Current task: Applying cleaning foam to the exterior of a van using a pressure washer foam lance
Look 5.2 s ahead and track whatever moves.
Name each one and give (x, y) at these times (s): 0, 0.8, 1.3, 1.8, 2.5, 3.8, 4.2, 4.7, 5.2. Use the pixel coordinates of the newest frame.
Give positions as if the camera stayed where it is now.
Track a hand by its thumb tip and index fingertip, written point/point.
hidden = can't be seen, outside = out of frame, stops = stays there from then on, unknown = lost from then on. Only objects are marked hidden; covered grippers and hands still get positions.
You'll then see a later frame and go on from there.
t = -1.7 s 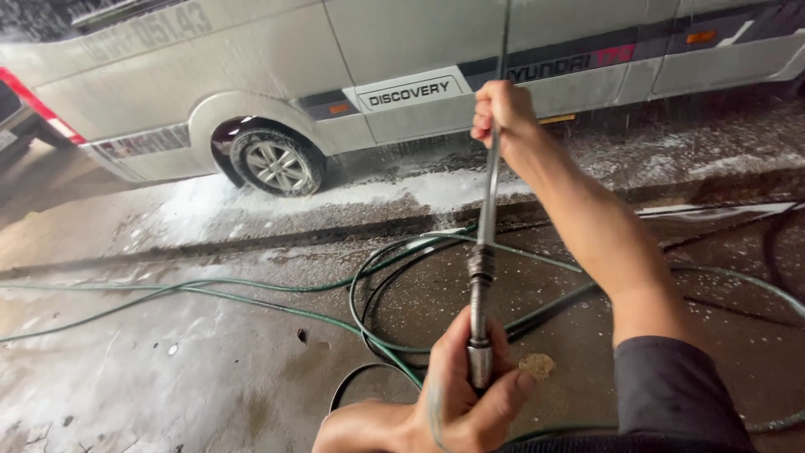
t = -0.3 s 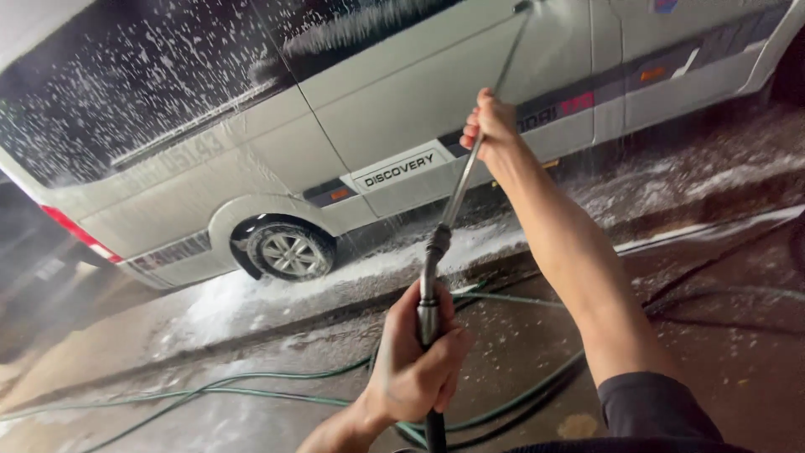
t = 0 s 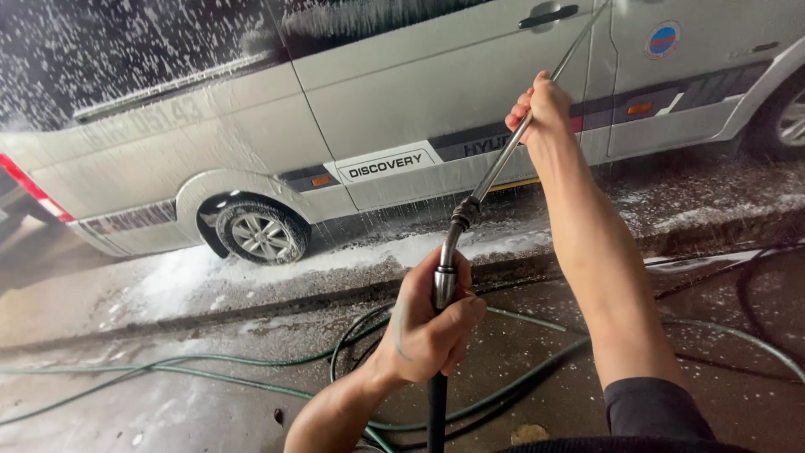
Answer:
metal pressure washer lance: (493, 171) (270, 249) (227, 273) (343, 204) outside (151, 56) (212, 24) outside outside
left hand: (485, 299)/(464, 293) outside outside (293, 390)/(272, 393) (459, 43)/(446, 53) (207, 133)/(190, 139) (250, 119)/(235, 124) (410, 60)/(397, 66) (421, 79)/(410, 87)
right hand: (545, 70)/(530, 89) (295, 152)/(294, 156) (252, 155)/(248, 164) (405, 91)/(397, 95) outside (127, 9)/(131, 7) outside unknown

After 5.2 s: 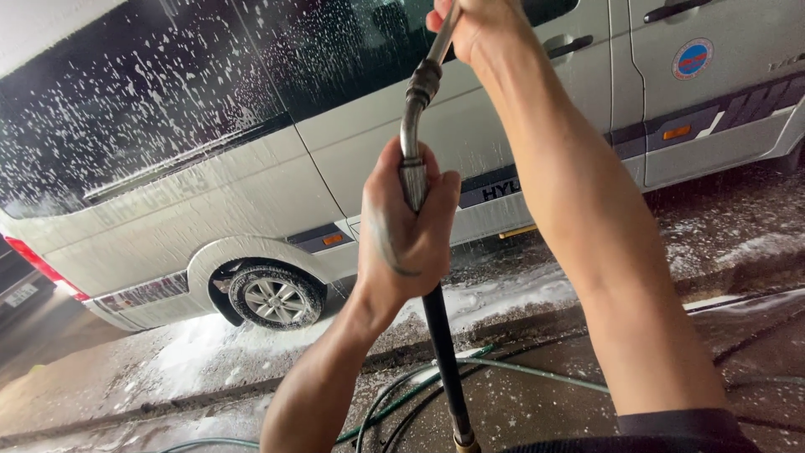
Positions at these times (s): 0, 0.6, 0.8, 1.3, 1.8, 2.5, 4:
metal pressure washer lance: (435, 57) (98, 228) outside (48, 309) (441, 176) (458, 209) (487, 362)
left hand: (450, 178)/(434, 191) (125, 382)/(98, 398) outside outside (530, 434)/outside outside outside
right hand: outside (120, 93)/(118, 104) (22, 150)/(21, 152) (97, 120)/(86, 128) (418, 15)/(443, 23) (466, 7)/(475, 45) (270, 204)/(276, 176)

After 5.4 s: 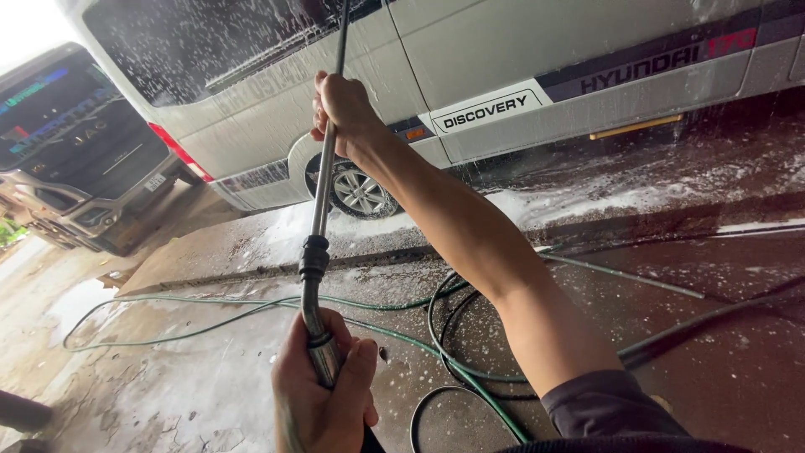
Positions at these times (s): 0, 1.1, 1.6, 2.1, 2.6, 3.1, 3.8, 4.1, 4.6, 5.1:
metal pressure washer lance: (323, 189) (497, 85) (303, 170) (325, 173) (585, 90) (704, 161) (419, 302) (339, 308) (268, 283) (224, 289)
left hand: (370, 342)/(350, 350) (488, 241)/(473, 246) unknown
right hand: (319, 80)/(315, 96) outside (326, 77)/(317, 72) (350, 82)/(344, 90) outside (732, 82)/(749, 98) (433, 244)/(434, 250) (357, 266)/(351, 274) (281, 266)/(276, 277) (233, 290)/(227, 297)

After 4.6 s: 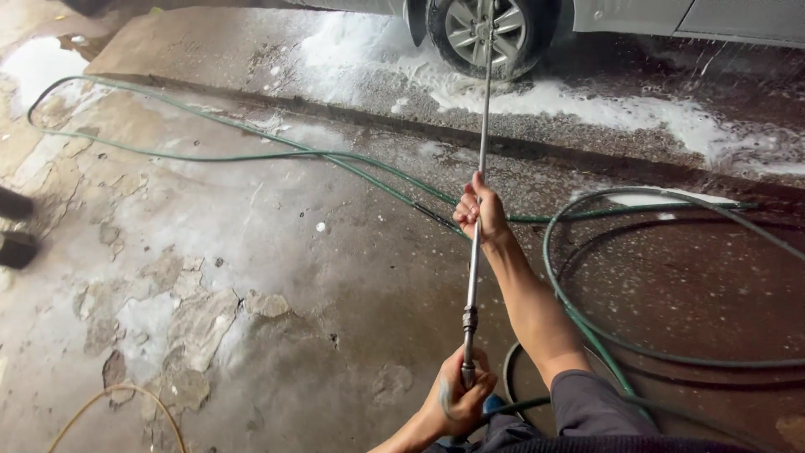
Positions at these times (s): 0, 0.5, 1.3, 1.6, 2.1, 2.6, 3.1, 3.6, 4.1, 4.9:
metal pressure washer lance: (479, 214) (345, 172) (360, 190) (375, 199) (368, 201) (338, 186) (288, 162) (327, 162) (403, 157) (514, 209)
left hand: (492, 375)/(479, 377) (306, 321)/(300, 323) (340, 307)/(331, 311) (348, 322)/(340, 328) (336, 306)/(325, 314) (292, 293)/(280, 297) (239, 274)/(224, 274) (277, 286)/(262, 285) (381, 305)/(372, 301) (515, 372)/(510, 373)
right hand: (475, 173)/(466, 191) (349, 170)/(341, 183) (356, 210)/(357, 215) (368, 232)/(366, 235) (359, 221)/(357, 223) (325, 210)/(325, 212) (307, 164)/(301, 168) (353, 165)/(349, 167) (417, 166)/(414, 167) (510, 210)/(504, 216)

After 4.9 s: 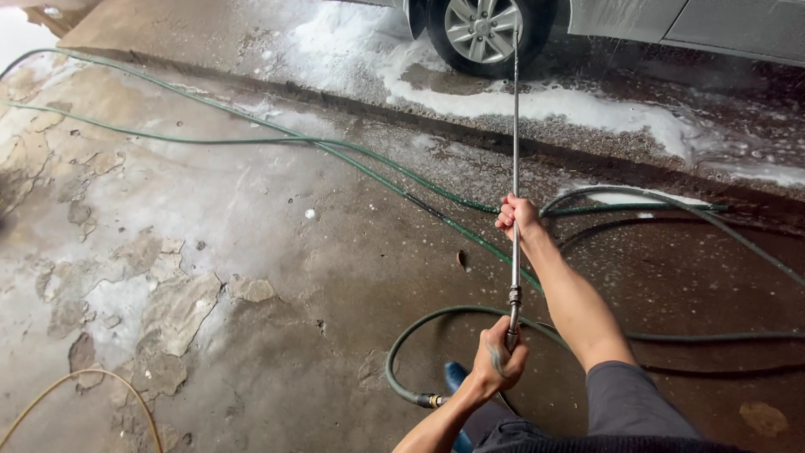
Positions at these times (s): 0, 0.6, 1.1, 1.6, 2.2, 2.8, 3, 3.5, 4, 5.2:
metal pressure washer lance: (516, 189) (542, 175) (546, 169) (537, 169) (460, 186) (378, 162) (349, 145) (298, 112) (226, 83) outside
left hand: (517, 344)/(512, 344) (559, 329)/(556, 329) (573, 308)/(570, 307) (556, 308)/(553, 310) (442, 313)/(434, 312) (322, 272)/(314, 268) (287, 245)/(279, 240) (230, 196)/(223, 190) (154, 141)/(145, 136) (88, 28)/(80, 21)
right hand: (508, 194)/(503, 199) (526, 191)/(523, 196) (531, 184)/(526, 186) (520, 185)/(514, 189) (454, 193)/(448, 196) (385, 169)/(379, 171) (357, 155)/(351, 156) (309, 123)/(303, 123) (254, 95)/(247, 93) (178, 0)/outside

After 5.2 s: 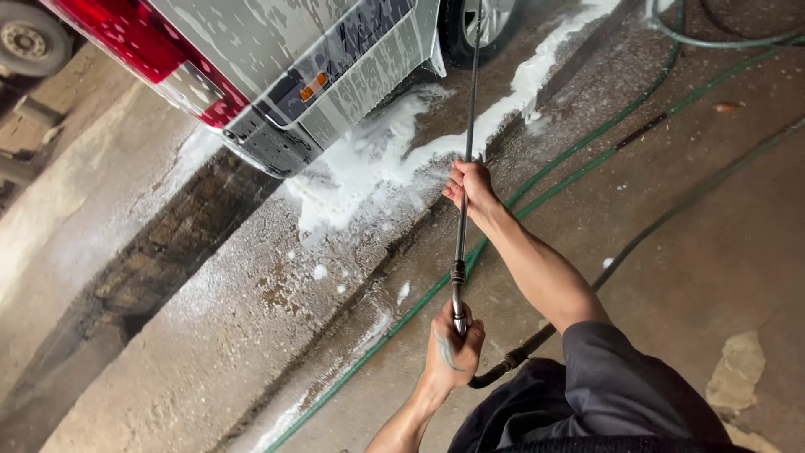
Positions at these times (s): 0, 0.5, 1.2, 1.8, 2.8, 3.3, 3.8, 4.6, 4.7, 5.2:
metal pressure washer lance: (467, 170) (436, 196) (568, 131) (700, 68) outside outside outside outside outside outside
left hand: (478, 322)/(465, 330) (456, 348)/(443, 354) (636, 260)/(621, 265) outside outside outside outside outside outside outside
right hand: (454, 164)/(454, 167) (432, 185)/(430, 187) (535, 126)/(541, 125) (645, 91)/(654, 91) (789, 42)/(800, 43) outside outside outside outside outside

